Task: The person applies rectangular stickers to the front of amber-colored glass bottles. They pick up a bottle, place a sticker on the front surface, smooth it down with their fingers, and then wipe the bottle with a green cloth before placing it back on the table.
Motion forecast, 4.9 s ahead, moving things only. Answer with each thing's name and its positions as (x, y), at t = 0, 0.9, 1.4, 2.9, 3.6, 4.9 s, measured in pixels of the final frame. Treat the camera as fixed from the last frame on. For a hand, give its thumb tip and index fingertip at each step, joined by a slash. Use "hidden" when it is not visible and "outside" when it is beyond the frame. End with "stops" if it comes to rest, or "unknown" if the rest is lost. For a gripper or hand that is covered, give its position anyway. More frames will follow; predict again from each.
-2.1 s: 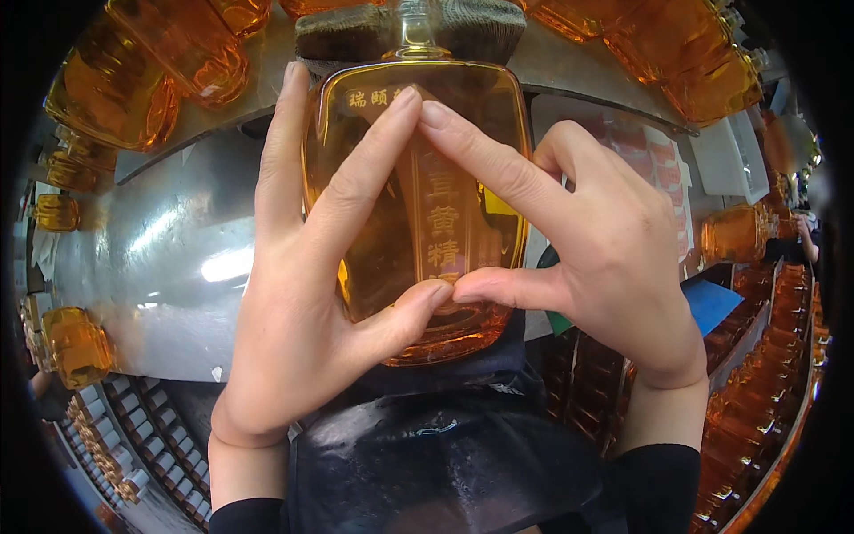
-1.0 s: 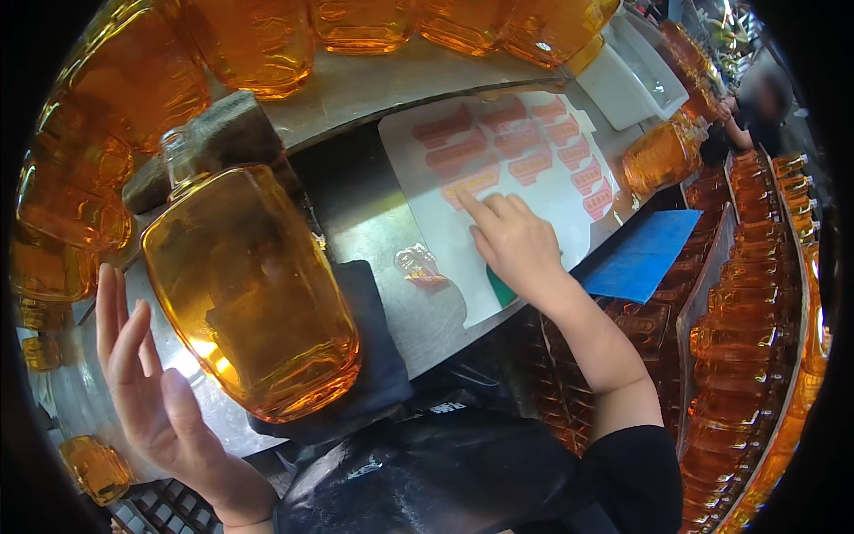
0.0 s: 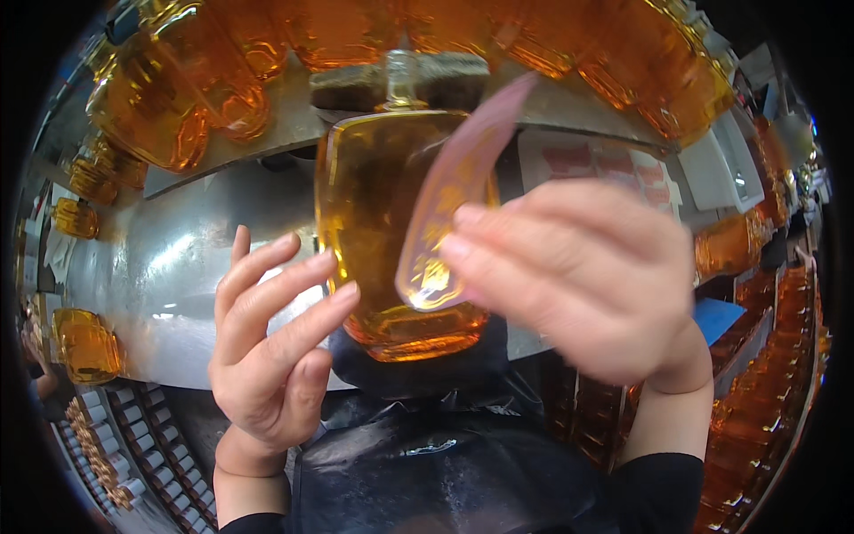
amber glass bottle: (404, 230) (404, 230) (404, 228) (399, 219) (399, 219) (437, 319)
green squeegee card: (562, 331) (562, 331) (562, 331) (527, 292) (369, 94) (663, 249)
pink sticker with gold lettering: (454, 194) (423, 221) (418, 221) (418, 213) (418, 213) hidden
left hand: (335, 351)/(353, 297) (416, 291)/(384, 152) (425, 297)/(378, 149) (370, 282)/(302, 150) (254, 264)/(276, 174) (383, 196)/(344, 160)
right hand: (508, 269)/(493, 241) (453, 296)/(434, 169) (455, 290)/(435, 160) (504, 305)/(474, 317) (399, 158)/(366, 114) (667, 276)/(670, 234)

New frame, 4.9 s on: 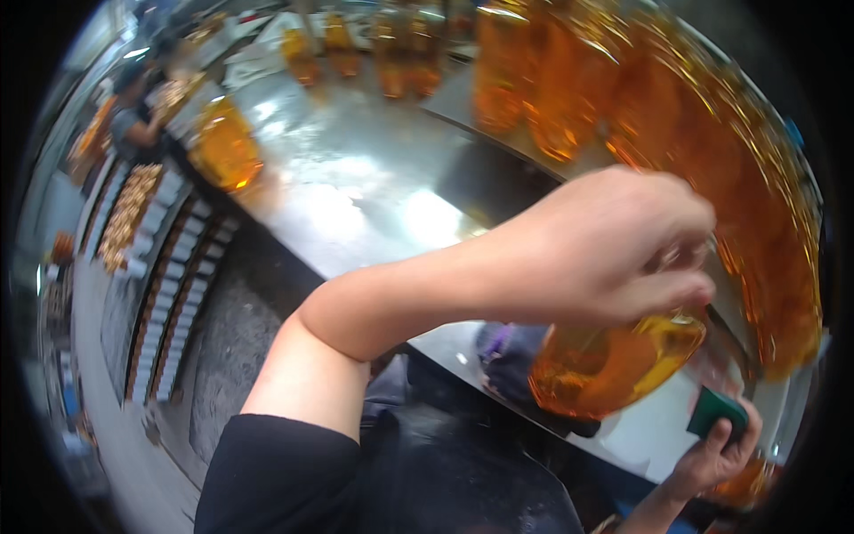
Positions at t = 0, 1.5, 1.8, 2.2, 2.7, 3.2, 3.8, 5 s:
amber glass bottle: (614, 354) (234, 152) stops
amber glass bottle: (342, 48) (320, 93) (342, 191) (581, 282) (628, 303) (608, 297) (619, 294) (626, 292)
green squeegee card: (717, 415) (697, 364) (678, 450) (652, 445) stops
pink sticker with gold lettering: hidden hidden (702, 385) (698, 395) (658, 434) (706, 319) (640, 289) (641, 291)
left hand: (673, 269)/(658, 237) (306, 97)/(299, 90) (306, 170)/(312, 144) (559, 207)/(562, 199) (605, 230)/(608, 174) (551, 369)/(583, 239) (593, 325)/(645, 241) (604, 344)/(642, 242)
right hand: (717, 420)/(730, 400) (702, 371)/(709, 360) (705, 427)/(692, 424) (674, 415)/(691, 397) (620, 467)/(643, 448) (685, 370)/(692, 347) (612, 350)/(650, 273) (617, 355)/(657, 265)

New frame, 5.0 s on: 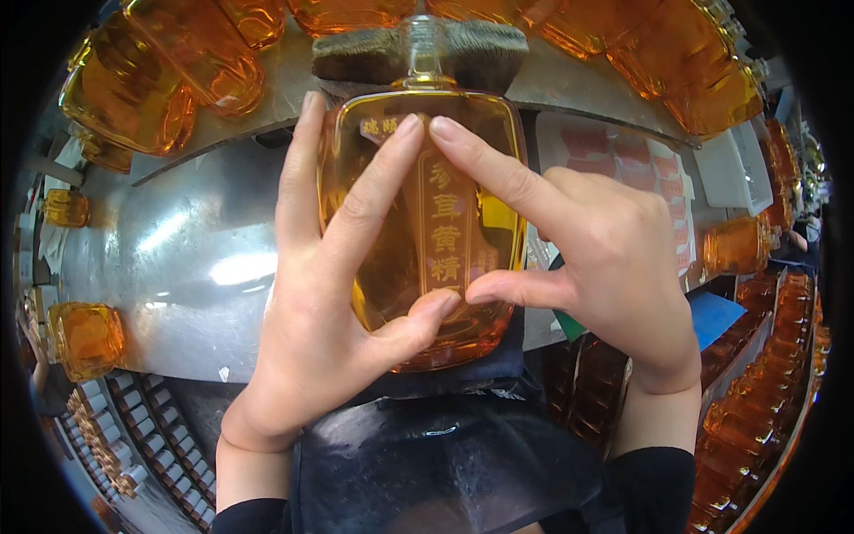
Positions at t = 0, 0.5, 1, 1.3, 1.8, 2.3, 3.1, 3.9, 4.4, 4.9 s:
amber glass bottle: (422, 227) (426, 221) (418, 218) (418, 218) (418, 218) (418, 218) (90, 298) hidden hidden hidden
amber glass bottle: (65, 208) (65, 208) (65, 208) (65, 208) (65, 208) (65, 208) hidden (73, 208) (100, 199) (121, 320)
green squeegee card: (570, 324) (648, 125) (438, 222) (520, 168) (380, 371) (531, 66) (641, 217) (682, 167) (720, 228) (571, 254)
pink sticker with gold lettering: (444, 214) (450, 206) (443, 179) (443, 179) (443, 179) (443, 179) hidden hidden hidden hidden
left hand: (450, 301)/(405, 130) (455, 302)/(411, 129) (410, 312)/(302, 140) (366, 330)/(301, 150) (257, 246)/(266, 148) (305, 38)/(337, 8) (33, 284)/(39, 276) (49, 187)/(37, 212) (90, 196)/(78, 208) (77, 311)/(82, 270)
right hand: (478, 303)/(462, 139) (652, 57)/(580, 30) (487, 236)/(453, 233) (564, 201)/(539, 194) (396, 353)/(378, 343) (516, 151)/(483, 127) (638, 210)/(641, 190) (686, 144)/(684, 140) (731, 222)/(727, 209) (576, 211)/(582, 190)

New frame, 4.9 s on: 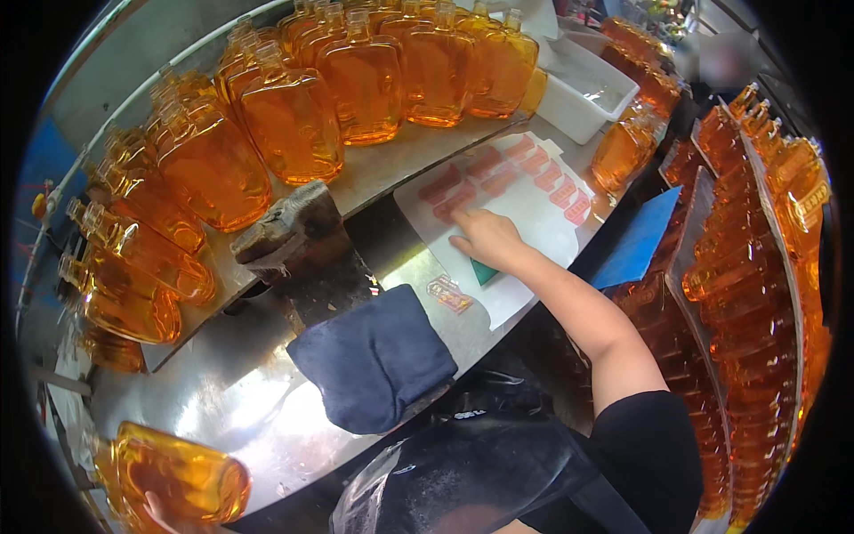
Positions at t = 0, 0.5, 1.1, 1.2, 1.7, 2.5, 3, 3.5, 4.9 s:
amber glass bottle: (180, 478) (329, 320) (328, 317) (328, 317) (328, 313) (327, 316) (325, 317) (326, 315) (318, 313)
green squeegee card: (484, 270) (484, 270) (484, 270) (484, 270) (484, 270) (484, 270) (484, 270) (492, 146) (398, 465)
pink sticker with gold lettering: (454, 203) (516, 276) (344, 282) (332, 305) stops
left hand: (140, 478)/(132, 448) (264, 300)/(265, 281) (348, 414)/(349, 386) (323, 393)/(318, 362) (355, 345)/(288, 271) (372, 345)/(296, 273) (373, 345)/(293, 271) (372, 347)/(297, 269) (238, 362)/(231, 305)
right hand: (466, 238)/(462, 220) (534, 312)/(525, 284) (401, 298)/(373, 281) (384, 319)/(362, 304) (376, 338)/(319, 266) (381, 341)/(324, 264) (387, 342)/(326, 261) (413, 95)/(386, 130) (376, 399)/(345, 400)

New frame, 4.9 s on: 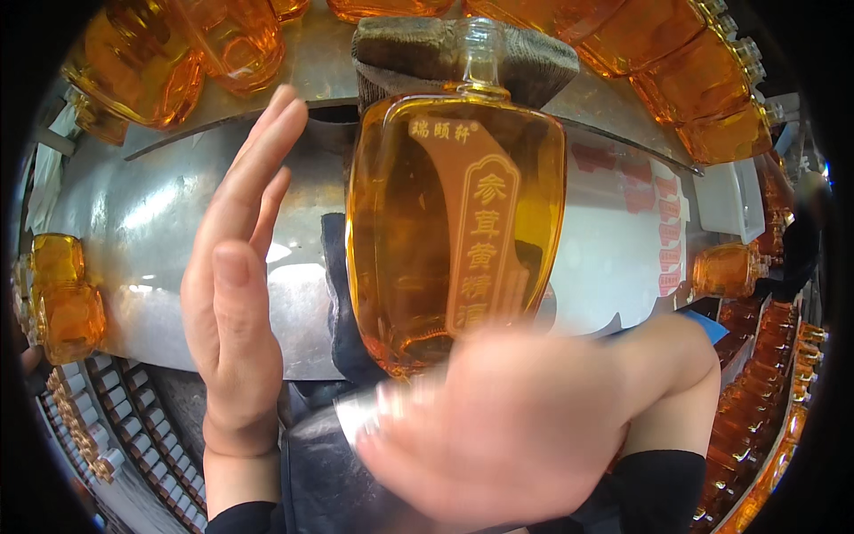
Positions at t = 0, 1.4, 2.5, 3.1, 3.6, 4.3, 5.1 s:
amber glass bottle: (455, 234) (51, 250) hidden (63, 258) stops
amber glass bottle: hidden hidden (100, 185) (310, 254) (471, 236) (456, 243) (450, 237)
green squeegee card: (363, 414) (669, 227) (613, 254) (568, 356) stops
pink sticker with gold lettering: hidden hidden hidden (608, 231) (606, 313) (474, 227) (472, 229)
right hand: (432, 391)/(392, 376) (683, 224)/(681, 204) (631, 247)/(630, 239) (592, 276)/(597, 250) (601, 334)/(606, 324) (499, 340)/(521, 253) (483, 318)/(490, 147)

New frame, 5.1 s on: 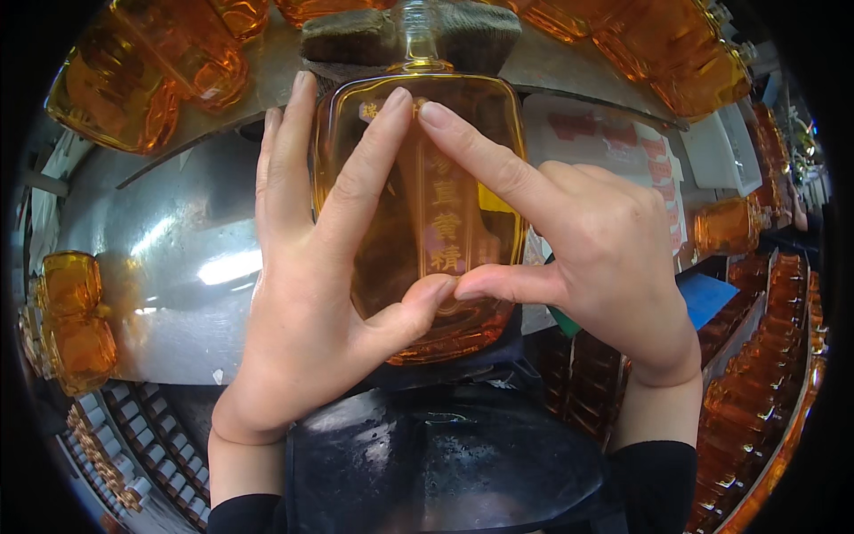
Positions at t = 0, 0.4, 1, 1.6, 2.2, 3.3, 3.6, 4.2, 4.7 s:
amber glass bottle: (420, 216) (421, 216) (427, 221) (422, 224) (421, 219) (420, 217) (420, 217) (422, 227) (64, 337)
green squeegee card: (564, 320) (564, 320) (573, 303) (540, 289) (518, 215) (440, 2) (418, 400) (470, 377) (626, 163)
left hand: (438, 279)/(392, 109) (424, 275)/(392, 121) (379, 261)/(315, 94) (420, 280)/(398, 135) (448, 287)/(347, 106) (258, 225)/(270, 123) (227, 242)/(243, 143) (417, 6)/outside (31, 348)/(35, 340)
right hand: (466, 297)/(451, 125) (477, 291)/(454, 140) (500, 262)/(495, 116) (478, 236)/(539, 206) (503, 158)/(496, 91) (397, 15)/outside (452, 323)/(432, 319) (512, 401)/(489, 409) (648, 204)/(650, 186)

